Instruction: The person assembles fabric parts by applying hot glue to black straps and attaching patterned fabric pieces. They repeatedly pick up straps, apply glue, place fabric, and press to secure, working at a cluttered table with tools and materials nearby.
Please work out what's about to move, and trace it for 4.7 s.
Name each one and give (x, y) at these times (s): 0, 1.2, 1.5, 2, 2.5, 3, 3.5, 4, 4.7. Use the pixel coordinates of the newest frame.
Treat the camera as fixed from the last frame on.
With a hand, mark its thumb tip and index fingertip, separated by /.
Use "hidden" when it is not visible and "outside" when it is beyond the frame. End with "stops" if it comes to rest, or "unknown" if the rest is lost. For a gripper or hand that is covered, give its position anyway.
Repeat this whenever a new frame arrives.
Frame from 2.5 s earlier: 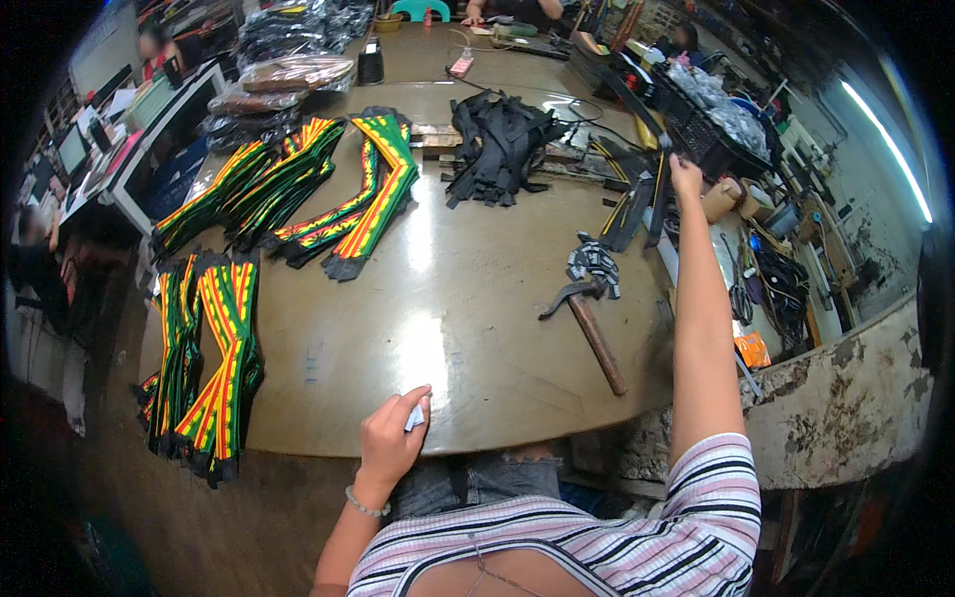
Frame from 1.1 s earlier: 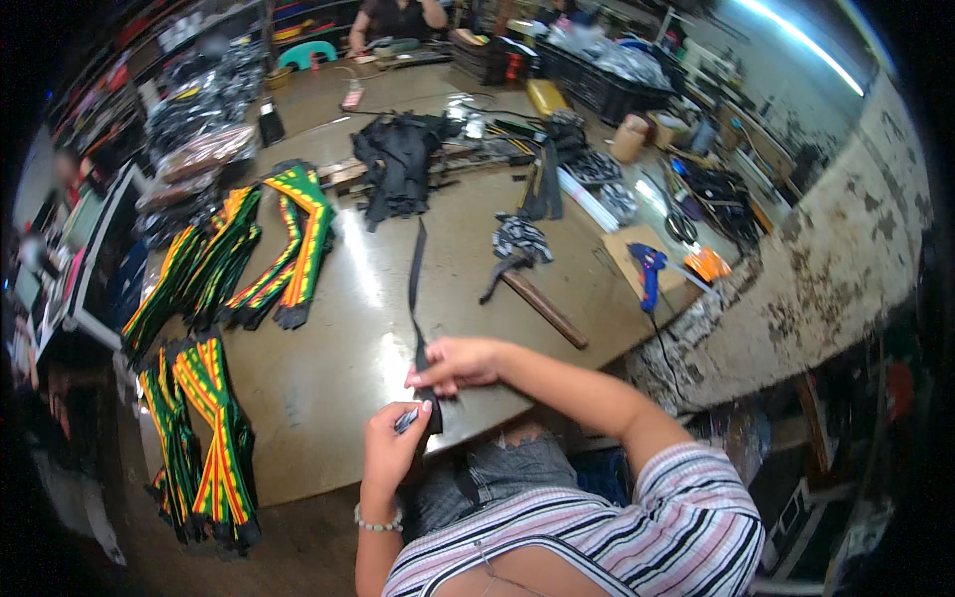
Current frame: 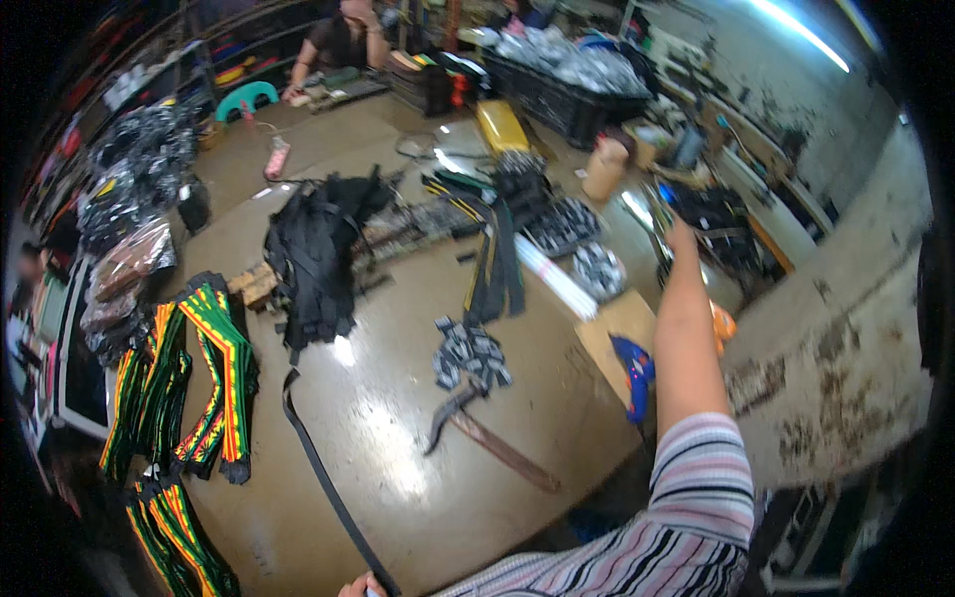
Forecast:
small white and green inhaler tube: hidden (386, 547) (391, 555) hidden hidden hidden (314, 505) (337, 497) (382, 482)
bunch of small black and white labels: (370, 593) hidden hidden (277, 491) (275, 490) (271, 467) (283, 494) (290, 500) (327, 504)
left hand: (373, 578)/(368, 575) (392, 545)/(376, 531) (362, 544)/(357, 542) (265, 462)/(279, 493) (255, 462)/(283, 472) (282, 461)/(296, 454) (296, 488)/(316, 494) (319, 509)/(323, 494) (350, 514)/(340, 479)
right hand: (663, 226)/(671, 220) (383, 540)/(397, 546) (368, 568)/(373, 553) unknown

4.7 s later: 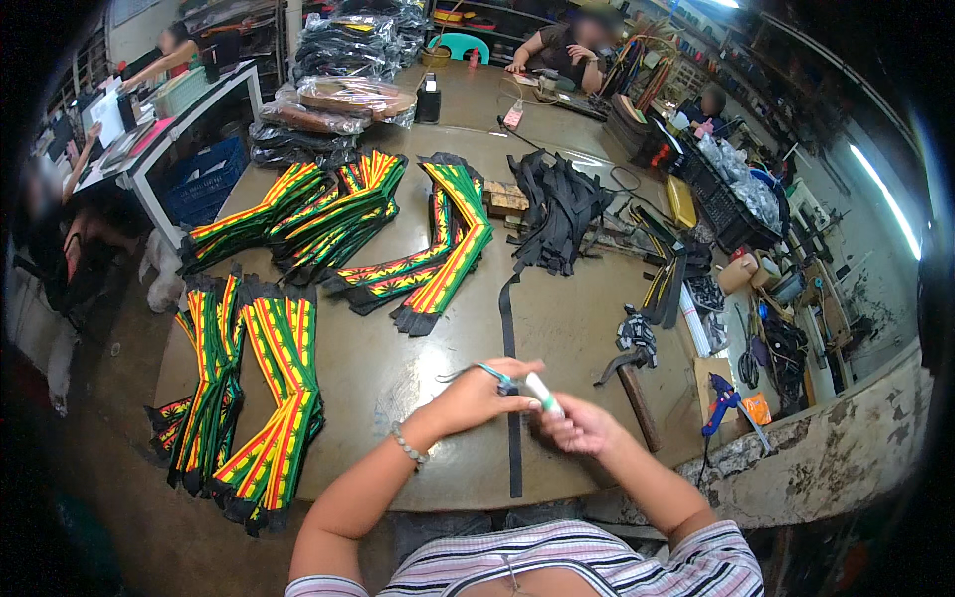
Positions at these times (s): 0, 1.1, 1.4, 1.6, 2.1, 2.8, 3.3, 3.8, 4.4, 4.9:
long black strap: (510, 366) (510, 366) (510, 366) (511, 399) (513, 397) (513, 397) (513, 397) (513, 397) (513, 397) (518, 411)
green, yellow and red V-shaped fabric piece: hidden hidden hidden hidden hidden hidden hidden hidden (466, 213) (587, 302)
blue hot glue gun: (722, 398) (722, 398) (722, 398) (722, 398) (724, 394) (576, 402) (567, 380) (723, 383) (721, 392) (721, 392)
bunch of small black and white labels: (507, 388) (488, 514) (489, 518) (498, 516) (499, 519) (502, 518) (502, 519) (504, 523) (504, 520) (502, 515)
left hand: (532, 402)/(534, 371) (505, 509)/(502, 492) (504, 509)/(504, 491) (509, 507)/(507, 495) (513, 507)/(511, 499) stops
right hand: (552, 380)/(544, 396) (632, 426)/(619, 418) (679, 426)/(673, 428) (544, 414)/(535, 398) (705, 400)/(716, 414) (569, 412)/(580, 393) (558, 393)/(569, 371) (721, 378)/(724, 394) (459, 225)/(484, 231) (551, 239)/(542, 220)

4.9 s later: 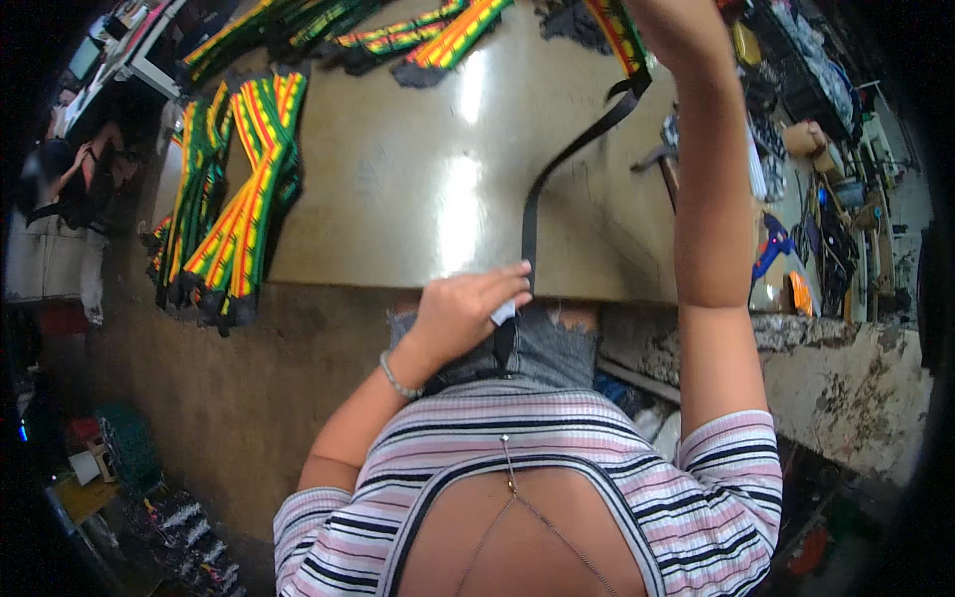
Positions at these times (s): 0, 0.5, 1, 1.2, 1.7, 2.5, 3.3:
long black strap: (537, 187) (530, 194) (526, 182) (526, 177) (530, 175) (535, 161) (535, 161)
green, yellow and red V-shaped fabric piece: (615, 27) (526, 107) (511, 117) (503, 99) (498, 53) (541, 98) (530, 179)
right hand: outside (547, 122)/(544, 104) (518, 120)/(520, 107) (509, 102)/(509, 88) (500, 53)/(500, 47) (547, 108)/(544, 97) (542, 180)/(542, 168)

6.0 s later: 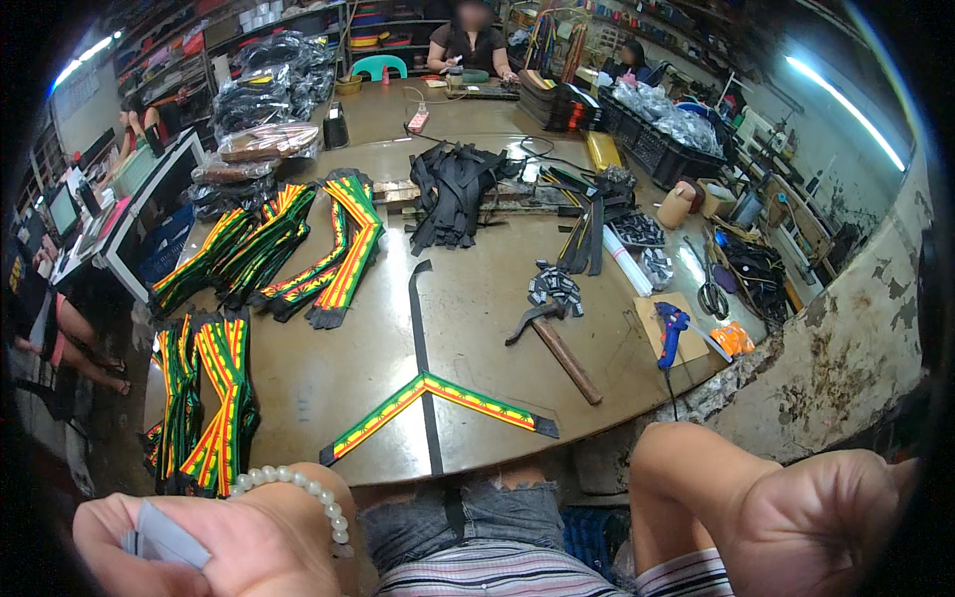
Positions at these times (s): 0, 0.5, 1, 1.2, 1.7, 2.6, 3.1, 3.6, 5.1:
blue hot glue gun: (671, 325) (671, 325) (680, 324) (690, 317) (498, 350) (470, 364) (471, 392) (683, 330) (672, 333)
bunch of small black and white labels: (167, 537) (167, 517) (374, 447) (388, 424) (405, 418) (407, 419) (405, 418) (407, 430) (399, 402)

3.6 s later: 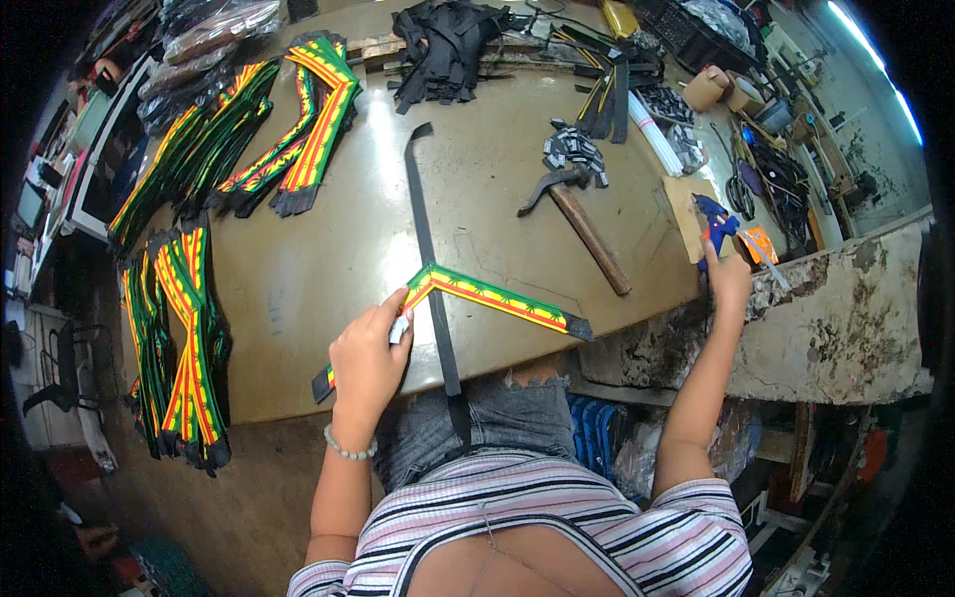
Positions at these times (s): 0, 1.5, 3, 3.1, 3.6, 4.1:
long black strap: (428, 261) (428, 261) (426, 239) stops
bunch of small black and white labels: (400, 328) (389, 295) (416, 297) (417, 299) (417, 303) (428, 302)
left hand: (406, 320)/(402, 291) (416, 287)/(408, 299) (424, 296)/(418, 278) (424, 297)/(418, 278) (431, 292)/(420, 280) (433, 300)/(429, 271)
right hand: (710, 230)/(724, 244) (599, 160)/(594, 147) (435, 263)/(442, 260) (435, 263)/(442, 259) (436, 264)/(434, 255) (452, 261)/(454, 255)

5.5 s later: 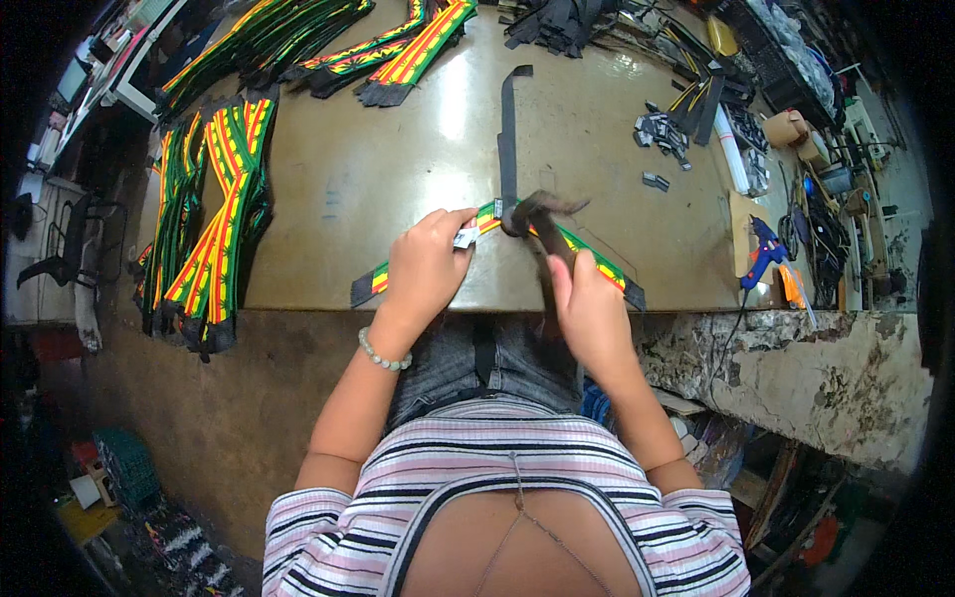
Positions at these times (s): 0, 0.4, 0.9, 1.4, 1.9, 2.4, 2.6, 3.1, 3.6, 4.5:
long black strap: (507, 164) (514, 169) (562, 169) (548, 169) (498, 275) stops
green, yellow and red V-shaped fabric piece: (504, 215) (517, 221) (540, 228) (499, 220) stops
blue hot glue gun: (767, 249) (767, 249) (767, 249) (767, 249) (767, 249) (767, 249) (767, 249) (681, 179) (570, 193) (767, 244)
wooden-handled hammer: (555, 251) (623, 167) stops
bunch of small black and white labels: (466, 236) (484, 259) (532, 258) (477, 213) (476, 233) (487, 242) (486, 233) (477, 262) (480, 268) (447, 255)
left hand: (470, 238)/(470, 214) (488, 254)/(481, 241) (530, 264)/(515, 242) (478, 225)/(473, 208) (475, 234)/(485, 210) (466, 242)/(500, 207) (469, 234)/(494, 198) (471, 269)/(485, 233) (473, 267)/(485, 231) (429, 188)/(494, 205)
right hand: (558, 258)/(579, 260) (629, 190)/(632, 178) (528, 224)/(527, 229) (520, 214)/(502, 179) (508, 249)/(502, 233) (518, 341)/(508, 321) (746, 266)/(751, 287) (684, 200)/(690, 182) (564, 213)/(584, 178) (759, 245)/(762, 270)

